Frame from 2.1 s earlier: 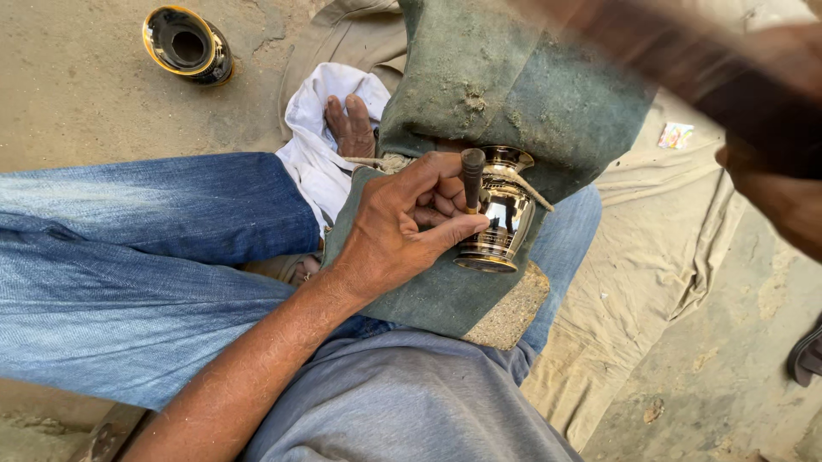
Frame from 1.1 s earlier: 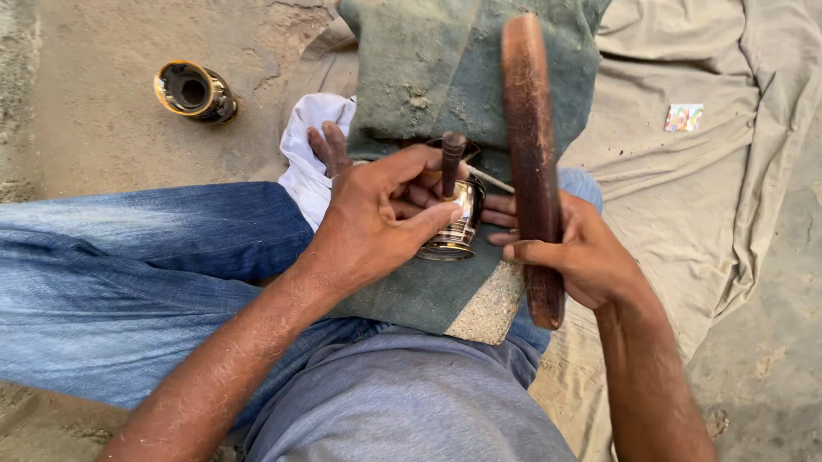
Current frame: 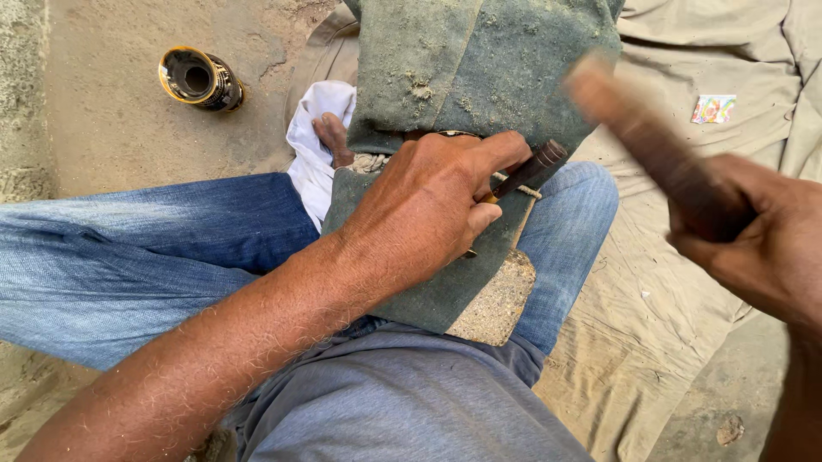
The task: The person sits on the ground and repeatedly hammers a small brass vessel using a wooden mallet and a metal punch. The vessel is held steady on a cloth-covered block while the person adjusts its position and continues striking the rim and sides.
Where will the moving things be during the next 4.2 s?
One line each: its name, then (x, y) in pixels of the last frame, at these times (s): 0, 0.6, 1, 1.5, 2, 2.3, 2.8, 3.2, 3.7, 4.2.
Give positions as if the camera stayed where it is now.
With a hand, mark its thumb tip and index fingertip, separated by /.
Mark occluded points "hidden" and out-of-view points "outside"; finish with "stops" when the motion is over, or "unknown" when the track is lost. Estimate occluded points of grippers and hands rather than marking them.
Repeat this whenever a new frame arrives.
dark wooden mallet stick: (661, 151) (652, 135) (631, 135) (679, 90) (641, 107) (633, 106) (603, 98) (597, 96) (605, 83) (573, 98)
dark metal punch: (527, 172) (519, 165) (514, 160) (508, 159) (489, 160) (480, 159) (468, 156) (461, 157) (451, 156) (444, 155)
left hand: (499, 209)/(519, 162) (494, 208)/(514, 156) (490, 204)/(508, 157) (482, 205)/(502, 148) (468, 207)/(486, 148) (462, 210)/(475, 143) (454, 208)/(465, 139) (450, 208)/(455, 140) (443, 208)/(446, 139) (439, 208)/(440, 141)
right hand: (667, 230)/(683, 208) (669, 224)/(682, 193) (667, 219)/(673, 172) (660, 212)/(674, 180) (665, 211)/(671, 173) (652, 209)/(654, 175) (652, 200)/(646, 162) (658, 183)/(650, 142) (643, 165)/(630, 127) (651, 162)/(640, 110)

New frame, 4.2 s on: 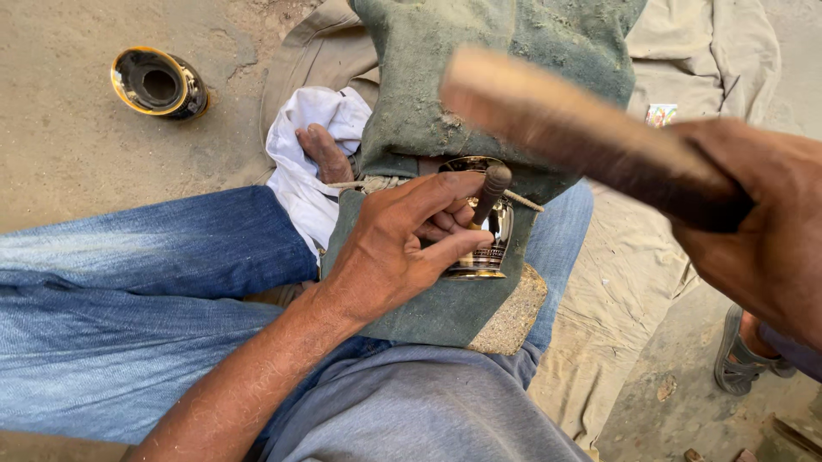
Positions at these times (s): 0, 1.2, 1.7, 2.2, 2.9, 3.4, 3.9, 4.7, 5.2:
dark wooden mallet stick: (597, 139) (611, 168) (657, 97) (650, 148) (598, 200) (623, 197) (689, 270) (662, 202) (719, 168)
dark metal punch: (488, 195) (469, 201) (469, 206) (462, 215) (449, 231) (535, 208) (590, 238) (579, 221) (570, 214)
left hand: (482, 245)/(486, 182) (474, 247)/(470, 186) (475, 247)/(471, 184) (473, 252)/(464, 192) (453, 268)/(445, 225) (530, 257)/(538, 216) (553, 258)/(597, 219) (547, 254)/(582, 208) (541, 252)/(573, 199)
right hand: (669, 201)/(662, 157) (681, 200)/(681, 152) (687, 191)/(684, 149) (702, 197)/(699, 160) (559, 277)/(551, 225) (574, 271)/(593, 227) (605, 295)/(626, 275) (649, 279)/(657, 250) (650, 269)/(658, 240)

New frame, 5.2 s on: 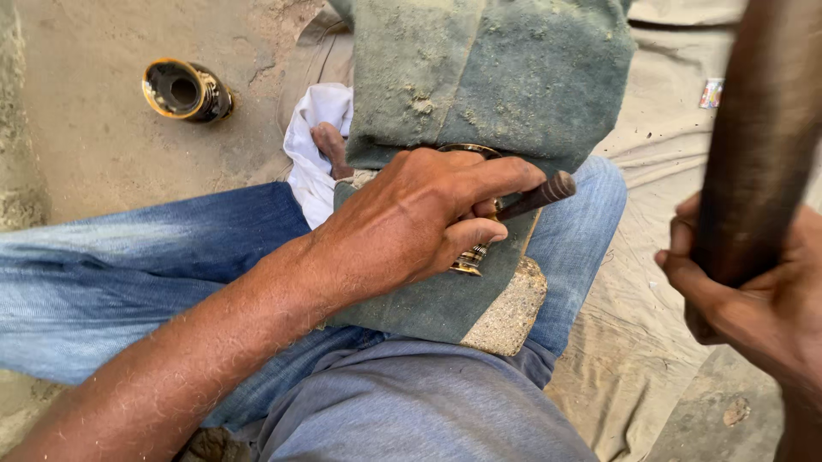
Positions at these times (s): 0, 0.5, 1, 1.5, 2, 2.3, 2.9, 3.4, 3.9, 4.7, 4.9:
dark wooden mallet stick: (758, 141) (648, 183) (758, 102) (653, 148) (744, 48) (622, 143) (602, 127) (700, 16) (626, 137) (611, 141) (608, 93)
dark metal punch: (536, 198) (522, 197) (508, 187) (500, 182) (487, 180) (475, 177) (459, 175) (449, 174) (441, 177) (430, 184) (424, 180)
left hand: (505, 242)/(536, 180) (493, 240)/(520, 178) (486, 238)/(505, 174) (474, 233)/(499, 159) (469, 232)/(483, 158) (462, 232)/(472, 158) (454, 228)/(458, 154) (449, 227)/(446, 155) (443, 225)/(436, 156) (441, 225)/(422, 177) (441, 225)/(425, 172)
right hand: (671, 266)/(679, 231) (663, 251)/(684, 213) (689, 250)/(697, 198) (705, 243)/(716, 196) (700, 226)/(710, 183) (705, 190)/(704, 158) (694, 179)/(690, 121) (713, 175)/(705, 109) (701, 169)/(688, 100) (664, 160)/(651, 80) (659, 147)/(645, 66)

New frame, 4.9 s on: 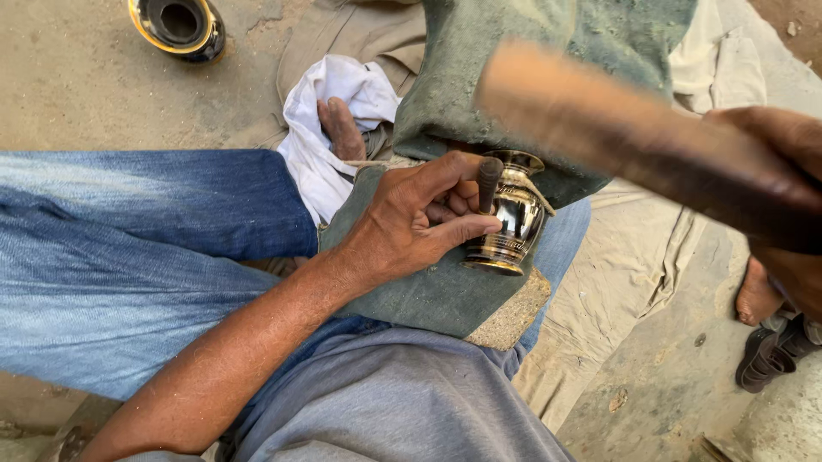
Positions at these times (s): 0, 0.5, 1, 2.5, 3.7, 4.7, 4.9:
dark wooden mallet stick: (655, 145) (670, 119) (613, 223) (624, 229) (627, 212) (638, 201) (639, 202)
dark metal punch: (487, 186) (488, 185) (489, 210) (596, 229) (592, 220) (576, 208) (578, 207)
left hand: (494, 230)/(491, 179) (493, 231)/(482, 193) (483, 247)/(485, 198) (565, 252)/(597, 218) (562, 249)/(598, 206) (547, 246)/(576, 200) (549, 244)/(580, 196)
right hand: (684, 195)/(693, 132) (676, 196)/(690, 127) (571, 286)/(570, 224) (609, 294)/(623, 274) (633, 272)/(646, 248) (650, 266)/(661, 236) (658, 265)/(671, 232)

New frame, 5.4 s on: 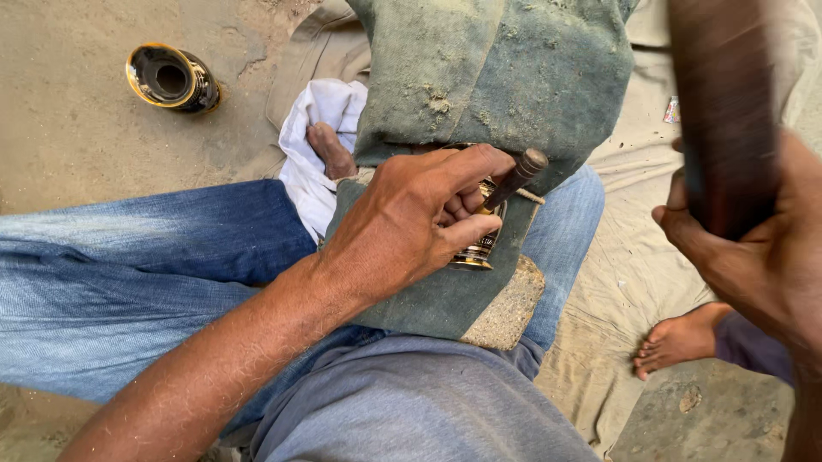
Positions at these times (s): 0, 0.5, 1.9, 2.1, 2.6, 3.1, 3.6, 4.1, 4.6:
dark wooden mallet stick: (726, 103) (614, 160) (610, 155) (620, 139) (631, 121) (598, 124) (556, 176) (726, 177) (630, 163)
dark metal punch: (512, 180) (498, 183) (472, 183) (473, 176) (465, 177) (425, 164) (511, 189) (560, 183) (548, 181)
left hand: (496, 225)/(511, 169) (490, 226)/(499, 165) (469, 225)/(474, 166) (467, 224)/(467, 165) (462, 229)/(460, 171) (445, 215)/(441, 161) (507, 235)/(510, 184) (538, 222)/(549, 178) (536, 224)/(541, 185)
right hand: (672, 217)/(683, 181) (675, 210)/(675, 164) (674, 209)/(675, 163) (669, 211)/(672, 161) (668, 216)/(674, 160) (638, 226)/(649, 165) (535, 261)/(528, 188) (646, 243)/(682, 186) (647, 242)/(665, 219)

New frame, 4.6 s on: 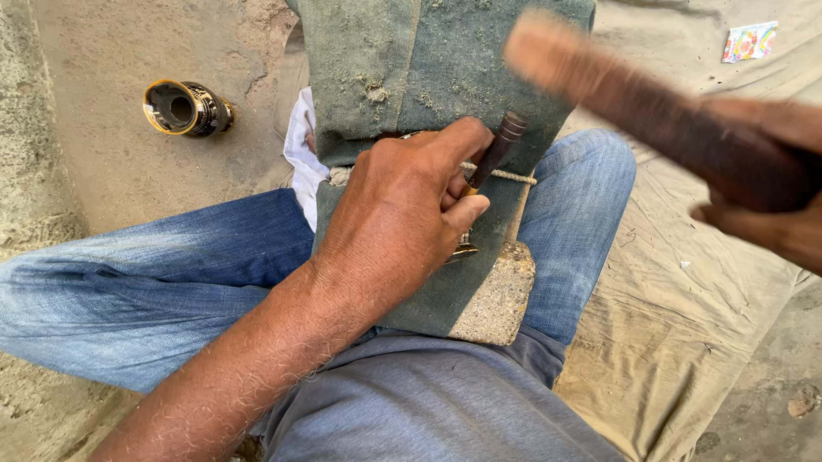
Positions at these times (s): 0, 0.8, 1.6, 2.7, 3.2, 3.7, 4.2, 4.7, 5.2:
dark wooden mallet stick: (661, 115) (784, 106) (650, 120) (669, 84) (708, 46) (705, 44) (575, 293) (547, 277) (560, 280)
dark metal punch: (495, 151) (481, 150) (466, 151) (449, 152) (443, 156) (391, 141) (440, 284) (438, 283) (400, 277)
shiny black and brass vase: (446, 199) (446, 199) (446, 199) (446, 199) (446, 199) (446, 199) (430, 189) (419, 182) (413, 188)
left hand: (490, 203)/(484, 158) (477, 204)/(476, 153) (466, 203)/(459, 154) (453, 205)/(442, 143) (450, 209)/(439, 145) (416, 196)/(395, 155) (404, 295)/(422, 256) (403, 285)/(429, 253) (358, 273)/(393, 245)
right hand: (693, 210)/(716, 179) (692, 172)/(719, 165) (694, 180)/(712, 142) (723, 166)/(756, 164) (707, 174)/(735, 138) (722, 172)/(764, 70) (549, 324)/(590, 248) (531, 330)/(569, 257) (538, 322)/(585, 265)

